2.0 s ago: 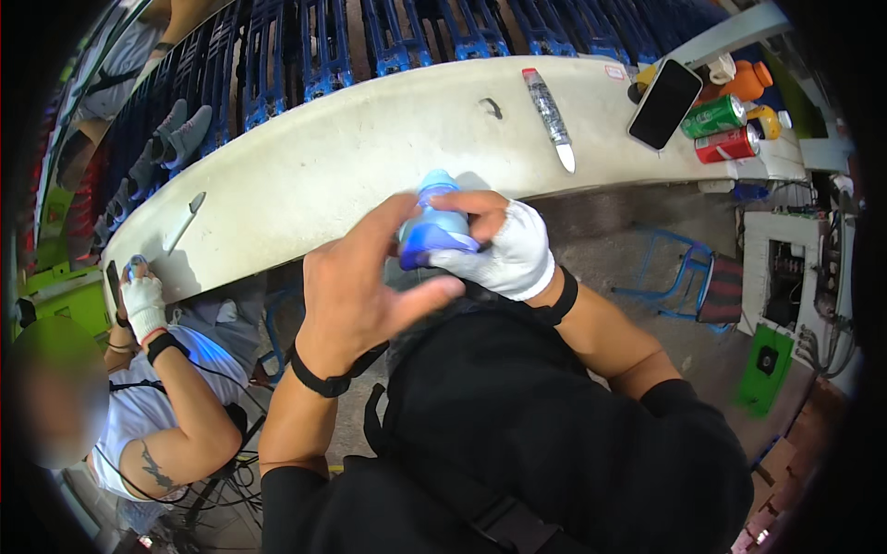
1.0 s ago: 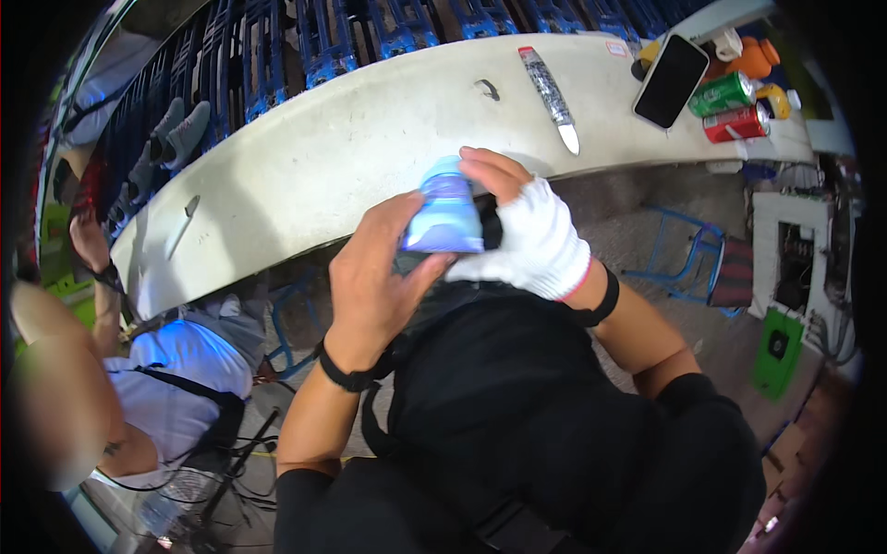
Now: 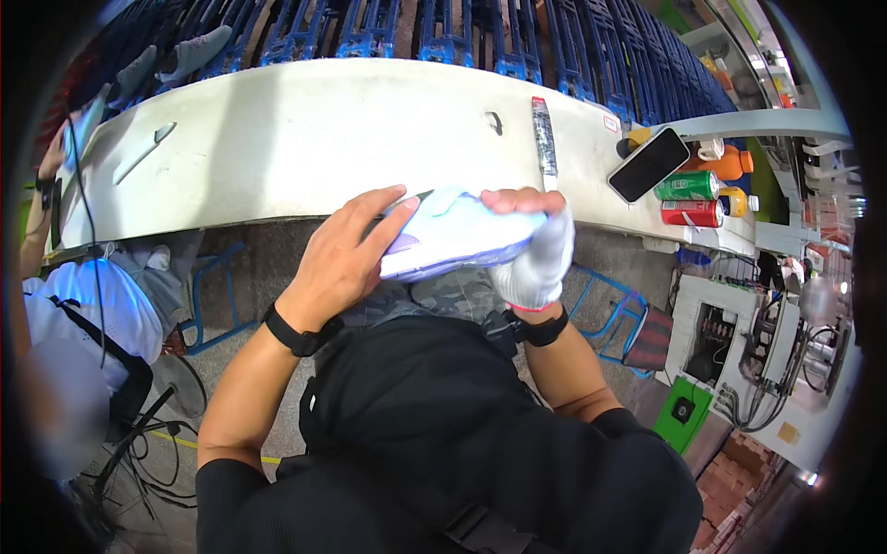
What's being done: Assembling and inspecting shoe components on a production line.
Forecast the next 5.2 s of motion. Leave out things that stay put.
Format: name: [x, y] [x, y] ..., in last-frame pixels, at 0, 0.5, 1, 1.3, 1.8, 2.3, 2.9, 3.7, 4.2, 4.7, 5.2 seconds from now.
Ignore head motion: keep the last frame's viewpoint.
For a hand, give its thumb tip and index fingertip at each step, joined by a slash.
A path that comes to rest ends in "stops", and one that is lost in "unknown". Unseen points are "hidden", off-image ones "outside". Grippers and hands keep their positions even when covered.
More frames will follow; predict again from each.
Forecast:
light blue and purple sneaker: [455, 233] [424, 152] [479, 142] [518, 159] [403, 232] [401, 233] [519, 208] hidden hidden hidden hidden
light blue shoe upper on a last: [198, 53] [198, 53] [198, 53] [198, 53] [198, 53] [198, 53] [198, 42] [340, 169] [380, 186] [444, 216] [454, 201]
left hand: [384, 243]/[407, 205] [429, 198]/[419, 125] [472, 173]/[460, 108] [505, 190]/[502, 134] [422, 288]/[399, 192] [409, 265]/[382, 179] [188, 63]/[177, 28] [332, 177]/[316, 149] [361, 139]/[369, 102] [413, 224]/[434, 194] [425, 251]/[404, 238]
right hand: [548, 221]/[525, 210] [406, 147]/[420, 110] [528, 105]/[484, 90] [540, 139]/[511, 119] [420, 245]/[438, 184] [413, 256]/[425, 192] [516, 257]/[561, 184] unknown

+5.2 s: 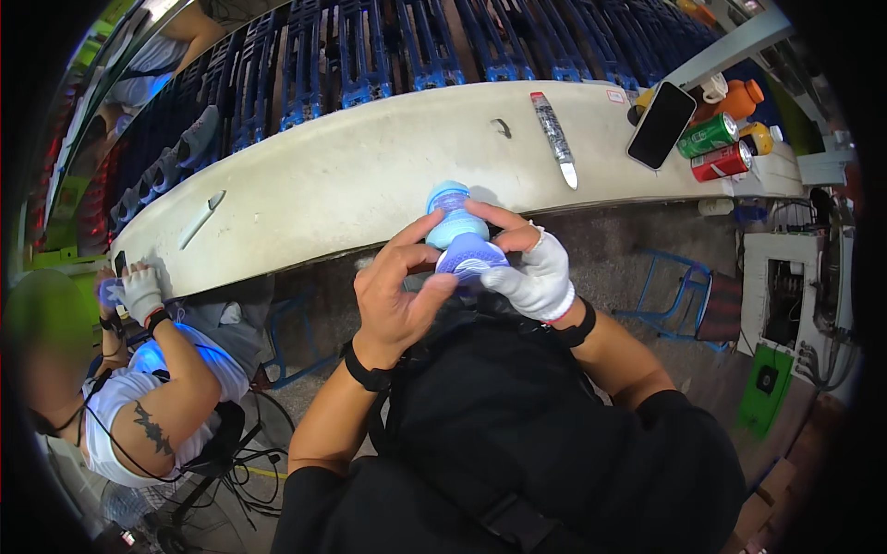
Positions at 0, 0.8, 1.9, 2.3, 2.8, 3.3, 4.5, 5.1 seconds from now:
light blue shoe upper on a last: [453, 216] [439, 225] [480, 223] [459, 232] [419, 230] [391, 185] [441, 165] [420, 250]
white and purple shoe sole: [470, 260] [437, 267] [499, 254] [505, 271] [465, 243] [443, 170] [478, 159] [427, 280]
left hand: [453, 264]/[432, 256] [429, 275]/[398, 273] [472, 266]/[460, 241] [471, 283]/[453, 263] [407, 262]/[396, 220] [432, 213]/[404, 149] [451, 174]/[436, 105] [430, 298]/[407, 241]
right hand: [481, 282]/[490, 255] [441, 273]/[476, 260] [468, 303]/[474, 221] [481, 308]/[484, 264] [518, 151]/[479, 168] [444, 130]/[436, 118] [497, 86]/[463, 88] [437, 267]/[437, 212]

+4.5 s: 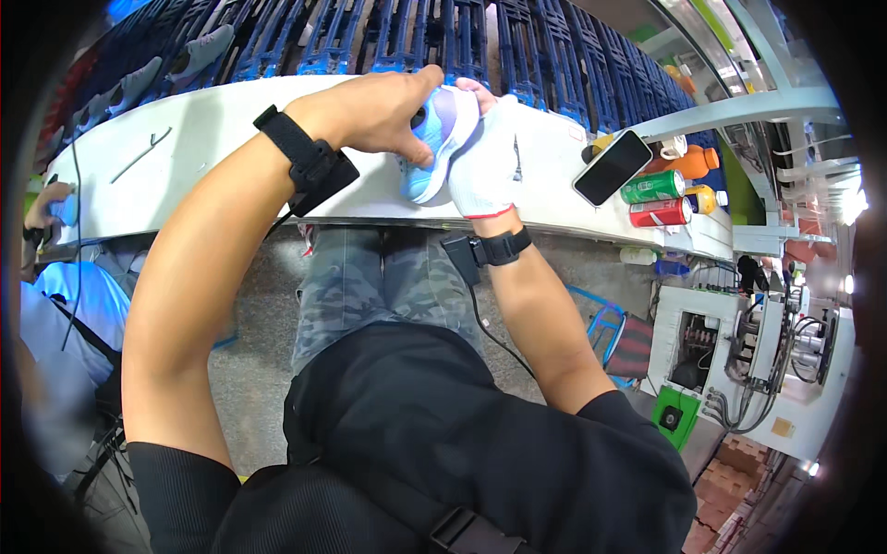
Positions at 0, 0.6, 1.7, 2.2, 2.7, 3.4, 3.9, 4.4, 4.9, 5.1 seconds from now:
light blue shoe upper on a last: [434, 138] [368, 225] [482, 197] [478, 192] hidden hidden hidden hidden hidden hidden
white and purple shoe sole: [455, 150] [372, 255] [474, 222] [474, 215] hidden hidden hidden hidden hidden hidden
light blue shoe upper on a last: [202, 53] [202, 53] [193, 37] [233, 58] [322, 67] [364, 117] [424, 194] [446, 185] [443, 192] [434, 186]
white and purple shoe sole: hidden hidden hidden hidden hidden hidden hidden [461, 219] [457, 213] [447, 200]
left hand: [420, 159]/[427, 93] [370, 276]/[364, 210] [193, 56]/[173, 27] [230, 91]/[213, 74] [304, 53]/[291, 65] [366, 172]/[388, 134] [391, 224]/[408, 195] [423, 236]/[406, 226] [429, 237]/[400, 223] [411, 227]/[386, 204]
right hand: [488, 94]/[456, 86] [380, 247]/[395, 193] [490, 251]/[517, 186] [486, 218]/[529, 173] unknown

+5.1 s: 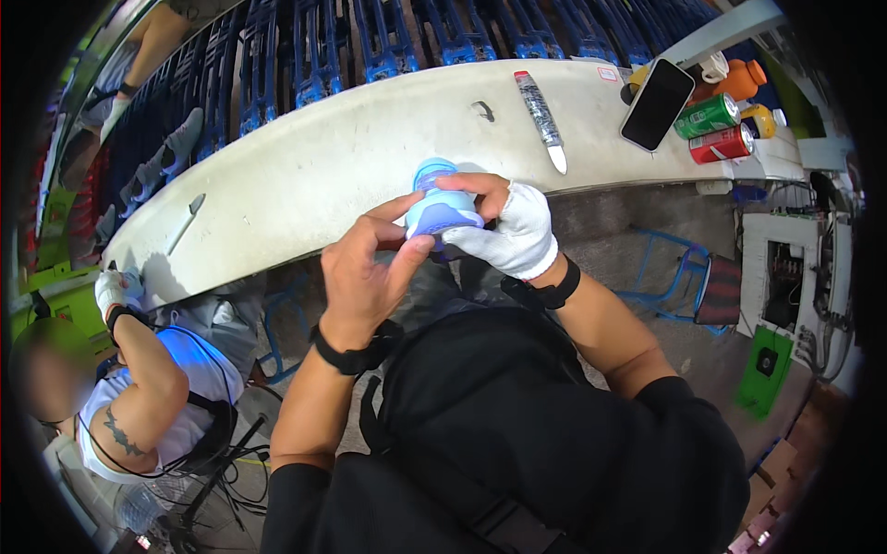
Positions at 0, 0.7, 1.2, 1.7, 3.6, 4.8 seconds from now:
light blue shoe upper on a last: [441, 197] [402, 218] [389, 229] [476, 215] [394, 173] [371, 244]
white and purple shoe sole: [443, 223] [422, 245] [411, 254] [476, 261] [384, 205] [375, 282]
left hand: [435, 242]/[402, 225] [408, 263]/[385, 211] [394, 258]/[345, 226] [473, 262]/[462, 223] [406, 204]/[374, 151] [401, 292]/[343, 246]
right hand: [442, 239]/[484, 222] [441, 253]/[456, 229] [418, 259]/[425, 217] [464, 293]/[476, 196] [417, 105]/[398, 108] [416, 248]/[401, 203]

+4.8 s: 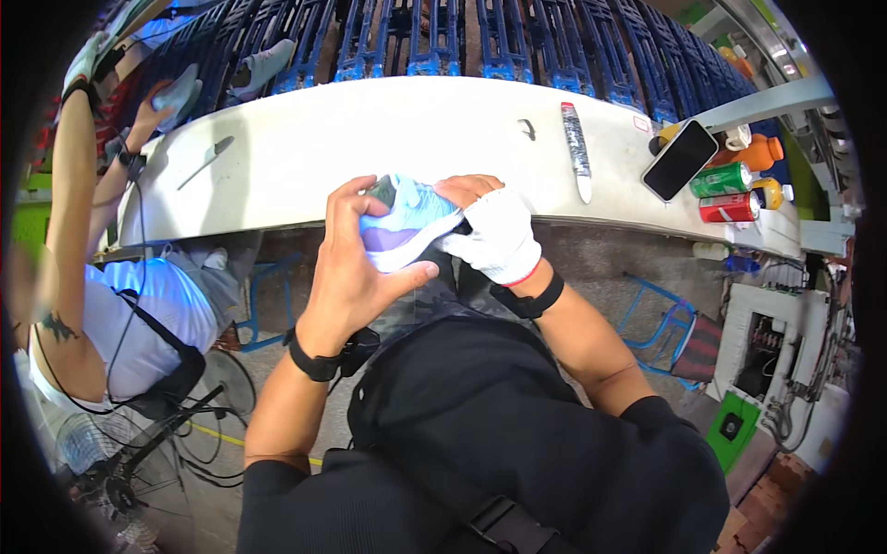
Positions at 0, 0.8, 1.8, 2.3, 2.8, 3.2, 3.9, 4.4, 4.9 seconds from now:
light blue shoe upper on a last: [406, 217] [411, 214] [410, 220] [408, 219] [408, 226] [404, 225] [401, 246] [410, 227] [397, 225]
white and purple shoe sole: [420, 245] [428, 235] [420, 247] [417, 251] [413, 258] [408, 260] [408, 274] [427, 249] [414, 247]
knife with taped handle and red end: [577, 150] [554, 132] [483, 143] [489, 152] [490, 162] [491, 176] [488, 177] [504, 155] [481, 171]
left hand: [424, 270]/[384, 210] [406, 267]/[399, 184] [415, 260]/[406, 177] [409, 259]/[407, 177] [405, 268]/[404, 184] [408, 265]/[404, 182] [414, 272]/[404, 188] [409, 267]/[407, 208] [411, 281]/[362, 187]
right hand: [441, 234]/[442, 188] [551, 143]/[568, 124] [521, 103]/[472, 130] [521, 113]/[475, 151] [525, 127]/[472, 162] [528, 143]/[474, 179] [524, 142]/[477, 188] [458, 168]/[478, 132] [463, 189]/[485, 155]

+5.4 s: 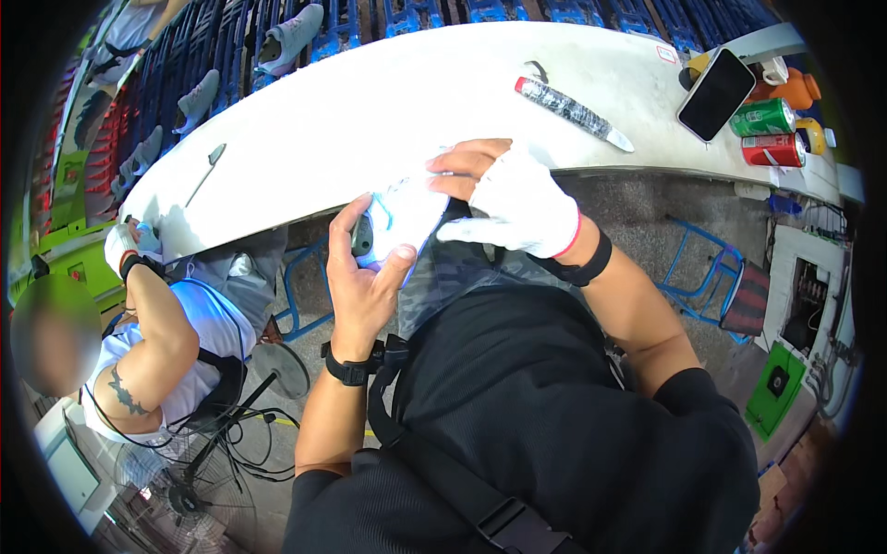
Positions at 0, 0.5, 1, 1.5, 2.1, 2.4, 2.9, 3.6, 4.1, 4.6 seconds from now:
light blue shoe upper on a last: [399, 215] [421, 206] [418, 212] [418, 205] [547, 149] [544, 153] hidden hidden hidden hidden
white and purple shoe sole: [425, 233] [429, 248] [426, 254] [435, 230] [540, 182] [541, 182] hidden hidden hidden hidden
light blue shoe upper on a last: [291, 37] [291, 37] [291, 37] [291, 37] [316, 16] [331, 27] [391, 117] [489, 150] [523, 206] [481, 179]
left hand: [414, 246]/[365, 201] [402, 220]/[390, 187] [406, 227]/[398, 197] [377, 208]/[366, 175] [324, 25]/outside [338, 29]/[319, 14] [398, 130]/[386, 96] [495, 158]/[486, 123] [518, 206]/[532, 180] [464, 218]/[447, 205]
right hand: [452, 225]/[436, 182] [459, 228]/[461, 227] [436, 220]/[418, 174] [462, 260]/[469, 165] [546, 207]/[597, 132] [560, 190]/[586, 137] unknown

